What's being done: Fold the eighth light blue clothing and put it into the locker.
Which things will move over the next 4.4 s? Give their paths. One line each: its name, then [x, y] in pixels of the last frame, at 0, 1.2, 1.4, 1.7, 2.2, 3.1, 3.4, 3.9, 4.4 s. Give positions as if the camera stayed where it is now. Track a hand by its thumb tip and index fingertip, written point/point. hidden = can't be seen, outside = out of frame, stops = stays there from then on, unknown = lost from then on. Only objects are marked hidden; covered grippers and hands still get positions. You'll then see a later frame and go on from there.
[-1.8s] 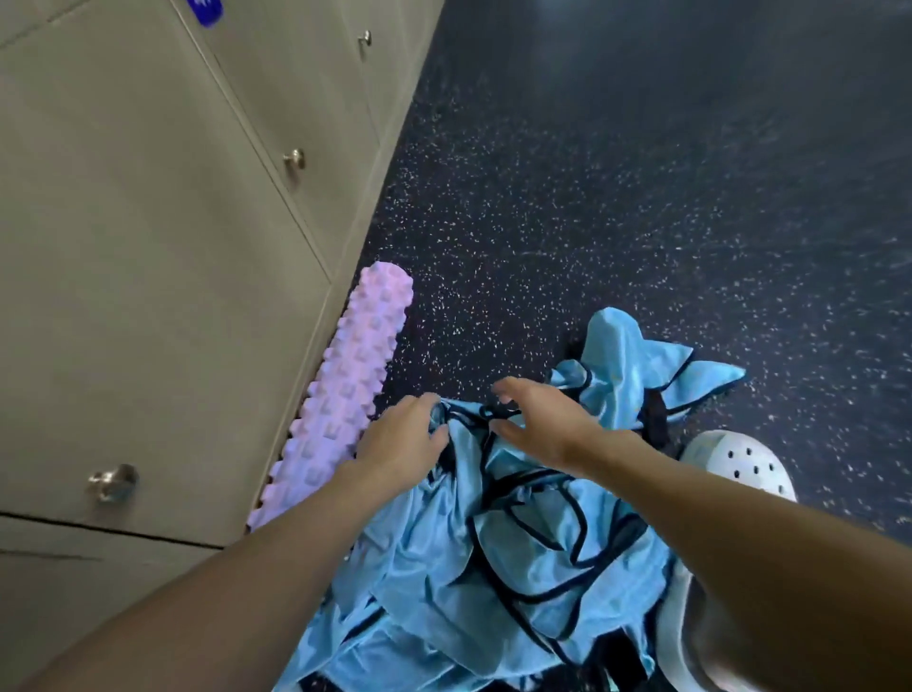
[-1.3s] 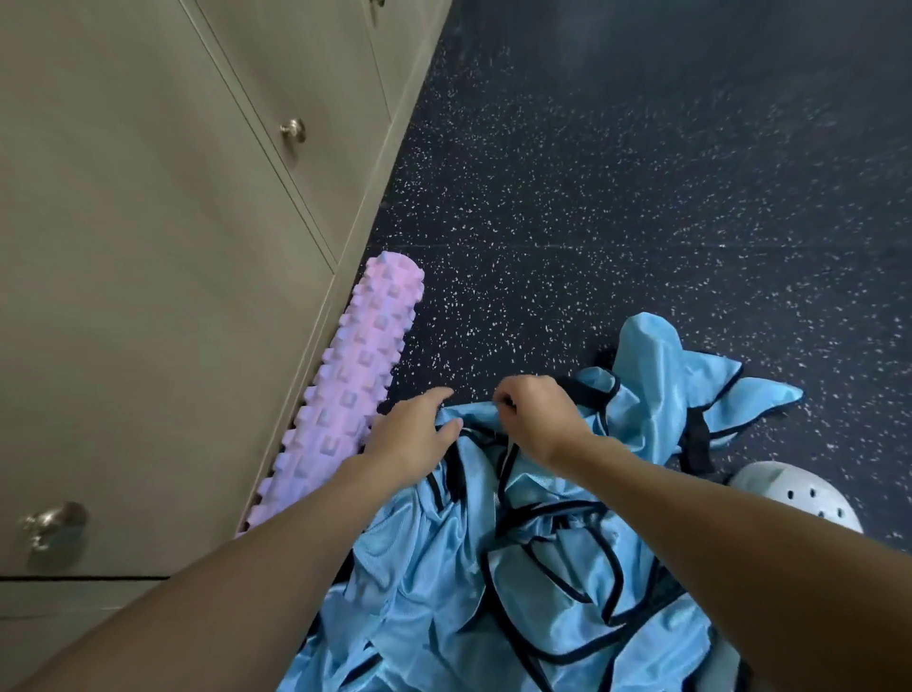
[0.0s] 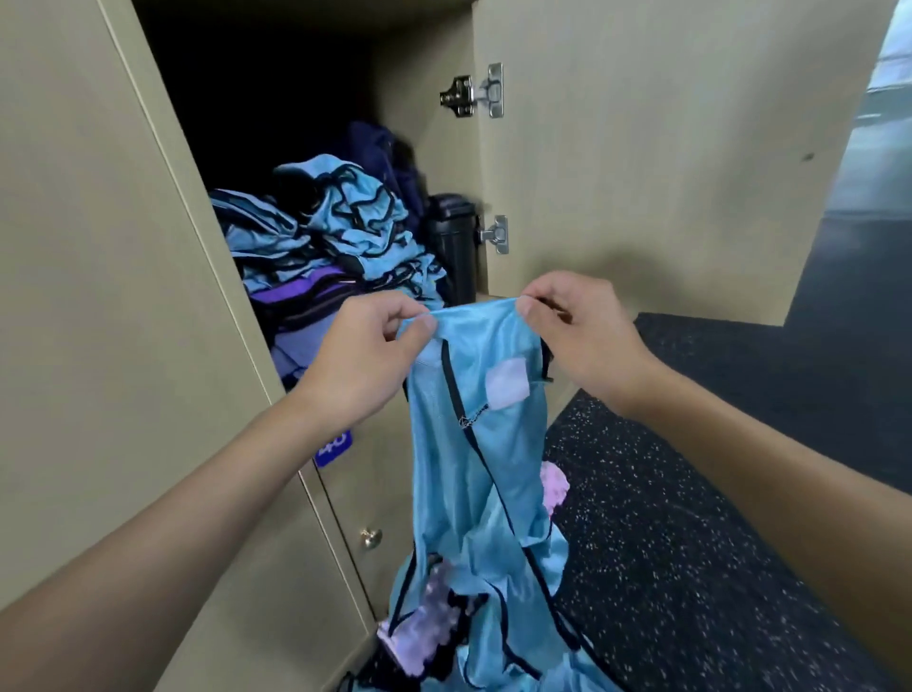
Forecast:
light blue vest with black trim: [477, 485] [459, 508] [461, 508] [472, 497] [464, 495] [478, 504] [519, 525] [513, 533] [500, 533]
left hand: [432, 316]/[435, 339] [439, 299]/[426, 336] [471, 372]/[472, 338] [468, 314]/[442, 356] [441, 301]/[403, 341] [478, 304]/[446, 310] [508, 352]/[492, 359] [498, 352]/[522, 354] [494, 318]/[494, 323]
right hand: [523, 300]/[519, 314] [493, 376]/[509, 368] [506, 342]/[504, 338] [477, 349]/[497, 340] [538, 328]/[546, 350] [525, 301]/[510, 331] [531, 300]/[523, 327] [552, 317]/[538, 308] [506, 332]/[518, 313]

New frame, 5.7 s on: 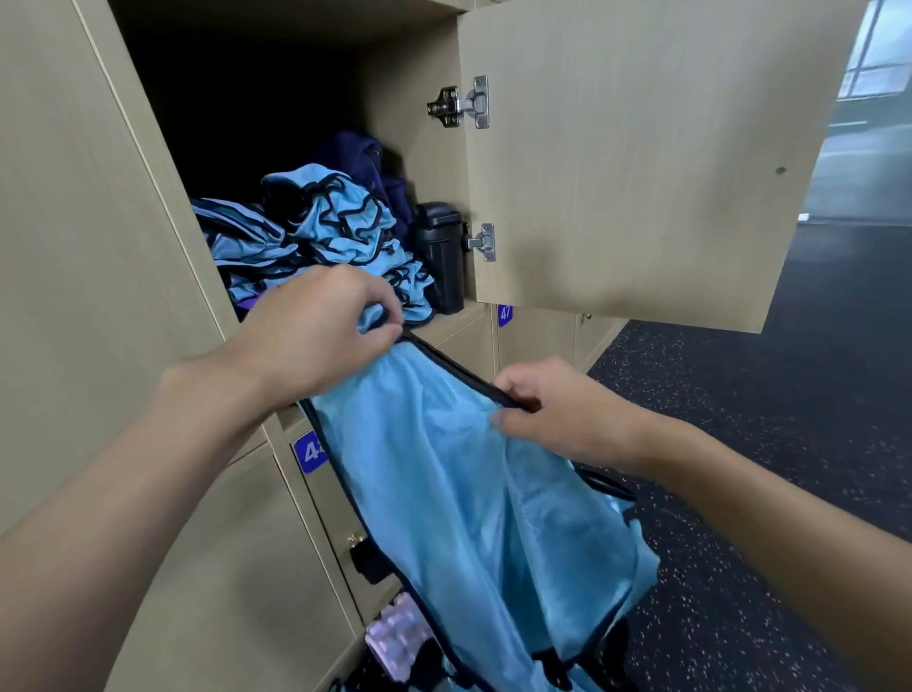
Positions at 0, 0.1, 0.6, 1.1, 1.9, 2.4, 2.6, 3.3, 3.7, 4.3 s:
light blue vest with black trim: [477, 514] [489, 527] [466, 498] [485, 519] [474, 528] [475, 521] [469, 507] [475, 495] [479, 507] [488, 514]
left hand: [406, 324]/[405, 318] [457, 370]/[455, 314] [407, 351]/[395, 352] [483, 393]/[480, 396] [504, 395]/[504, 399] [520, 364]/[527, 324] [484, 340]/[482, 342] [474, 321]/[474, 321] [501, 333]/[510, 323] [482, 310]/[481, 307]
right hand: [489, 415]/[496, 420] [488, 405]/[496, 417] [503, 404]/[499, 410] [492, 403]/[491, 394] [517, 384]/[504, 355] [516, 363]/[513, 329] [529, 360]/[528, 350] [525, 338]/[534, 358] [515, 347]/[482, 325] [492, 376]/[485, 369]

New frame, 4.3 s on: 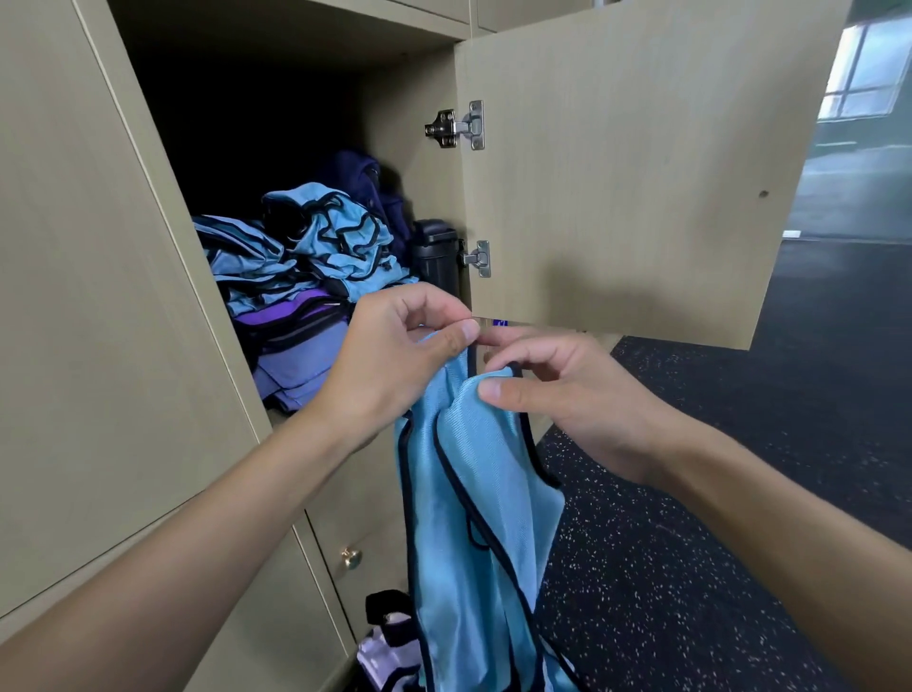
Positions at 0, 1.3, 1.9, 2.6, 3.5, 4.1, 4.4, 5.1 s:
light blue vest with black trim: [477, 528] [532, 493] [526, 494] [527, 488] [545, 509] [558, 512] [538, 501] [512, 498]
left hand: [474, 328]/[472, 325] [470, 338]/[463, 350] [465, 320]/[452, 306] [462, 307]/[478, 305] [512, 422]/[518, 422] [538, 433]/[481, 312] [493, 363]/[472, 314] [467, 349]/[443, 288]
right hand: [481, 393]/[475, 385] [525, 328]/[539, 343] [538, 309]/[557, 329] [528, 336]/[556, 269] [549, 331]/[589, 271] [532, 348]/[564, 260] [525, 400]/[554, 284] [539, 376]/[578, 279]

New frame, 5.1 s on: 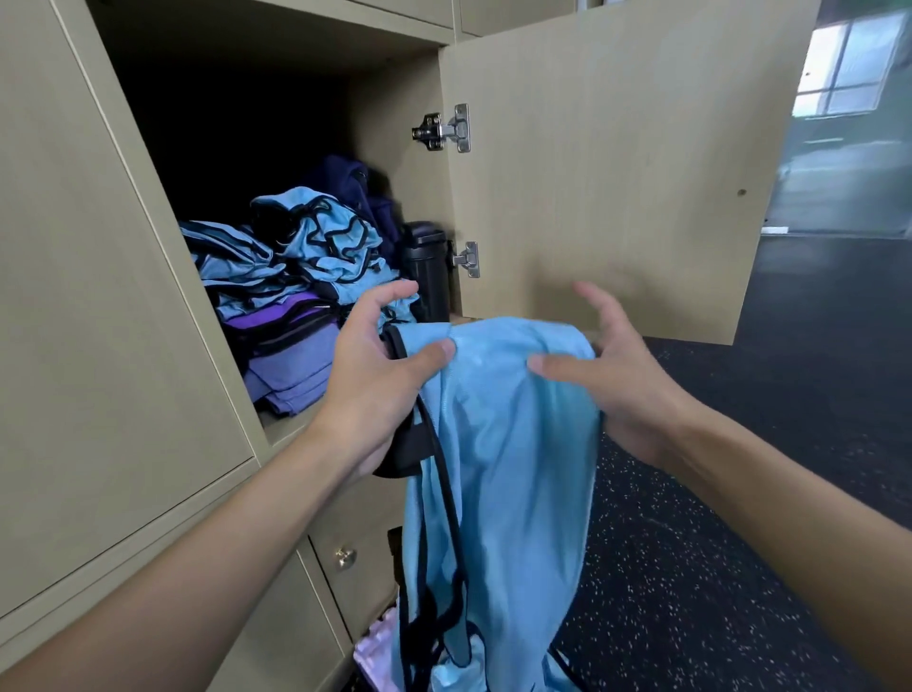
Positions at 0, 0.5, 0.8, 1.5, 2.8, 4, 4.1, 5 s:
light blue vest with black trim: [499, 492] [518, 505] [549, 489] [497, 495] [469, 460] [496, 458] [492, 458] [505, 473]
left hand: [452, 348]/[428, 289] [490, 364]/[442, 306] [499, 416]/[448, 320] [462, 356]/[443, 305] [418, 329]/[335, 277] [430, 381]/[420, 340] [424, 377]/[415, 349] [438, 377]/[392, 399]
right hand: [523, 374]/[561, 278] [485, 384]/[529, 278] [505, 356]/[563, 263] [473, 415]/[505, 301] [522, 372]/[538, 314] [572, 338]/[564, 339] [573, 343]/[563, 350] [560, 351]/[577, 372]

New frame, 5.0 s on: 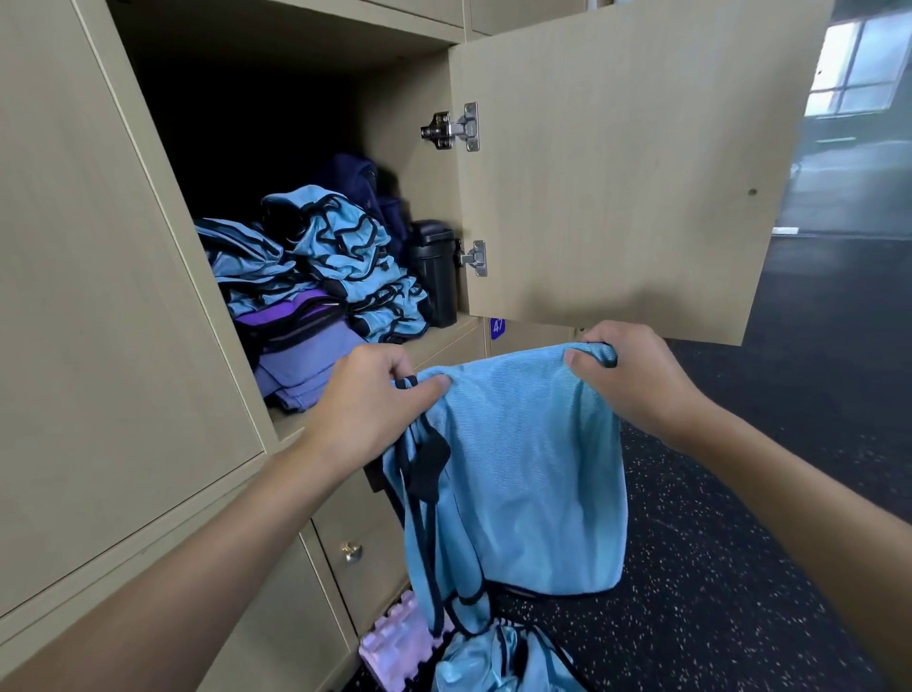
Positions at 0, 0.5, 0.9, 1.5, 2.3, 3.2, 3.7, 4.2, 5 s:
light blue vest with black trim: [513, 471] [499, 515] [508, 493] [494, 478] [478, 459] [492, 451] [514, 430] [488, 420] [421, 254]
left hand: [446, 375]/[401, 396] [447, 374]/[415, 397] [466, 343]/[457, 372] [427, 316]/[439, 326] [461, 368]/[458, 341] [472, 376]/[431, 309] [538, 440]/[508, 329] [500, 414]/[490, 343] [437, 288]/[390, 219]
right hand: [568, 350]/[585, 371] [505, 388]/[531, 410] [497, 410]/[444, 400] [476, 401]/[520, 348] [489, 418]/[514, 310] [490, 405]/[521, 297] [498, 381]/[506, 322] [484, 380]/[497, 309] [413, 260]/[425, 228]

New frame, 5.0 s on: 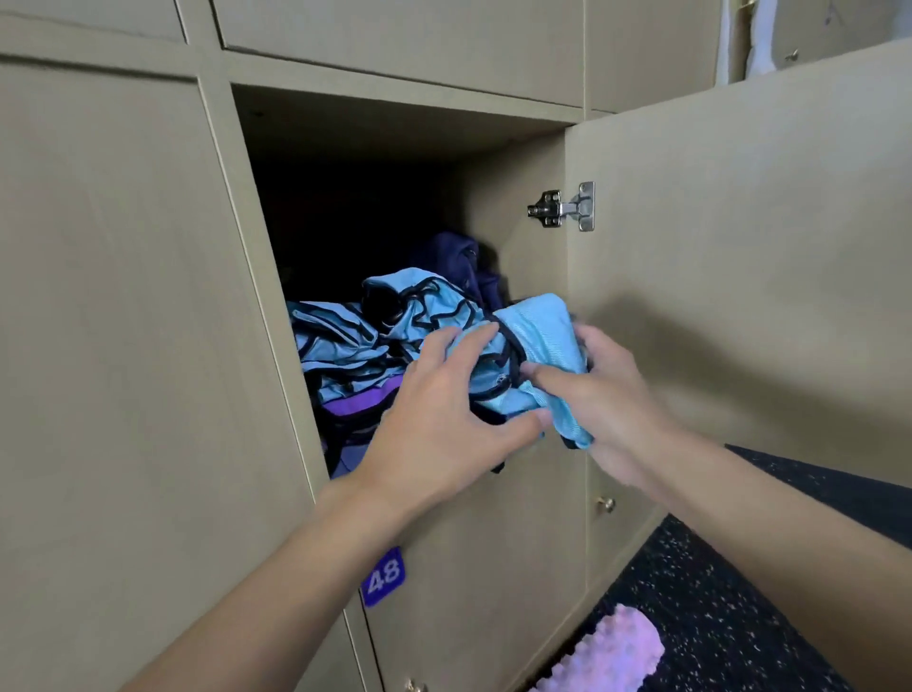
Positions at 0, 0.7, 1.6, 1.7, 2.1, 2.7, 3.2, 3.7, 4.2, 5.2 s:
light blue vest with black trim: [530, 364] [422, 273] [412, 299] [412, 294] [422, 289] [448, 355] [451, 331] [404, 296] [388, 304] [389, 310]
left hand: [552, 416]/[496, 320] [427, 296]/[404, 244] [424, 322]/[396, 273] [426, 322]/[395, 269] [443, 324]/[414, 269] [456, 387]/[449, 312] [459, 361]/[438, 280] [415, 295]/[367, 252] [395, 302]/[346, 281] [397, 314]/[360, 287]
right hand: [519, 367]/[535, 330] [425, 267]/[427, 221] [421, 307]/[423, 278] [425, 302]/[426, 272] [462, 308]/[470, 280] [455, 374]/[464, 306] [453, 333]/[470, 309] [413, 288]/[408, 244] [396, 288]/[389, 272] [412, 319]/[412, 283]

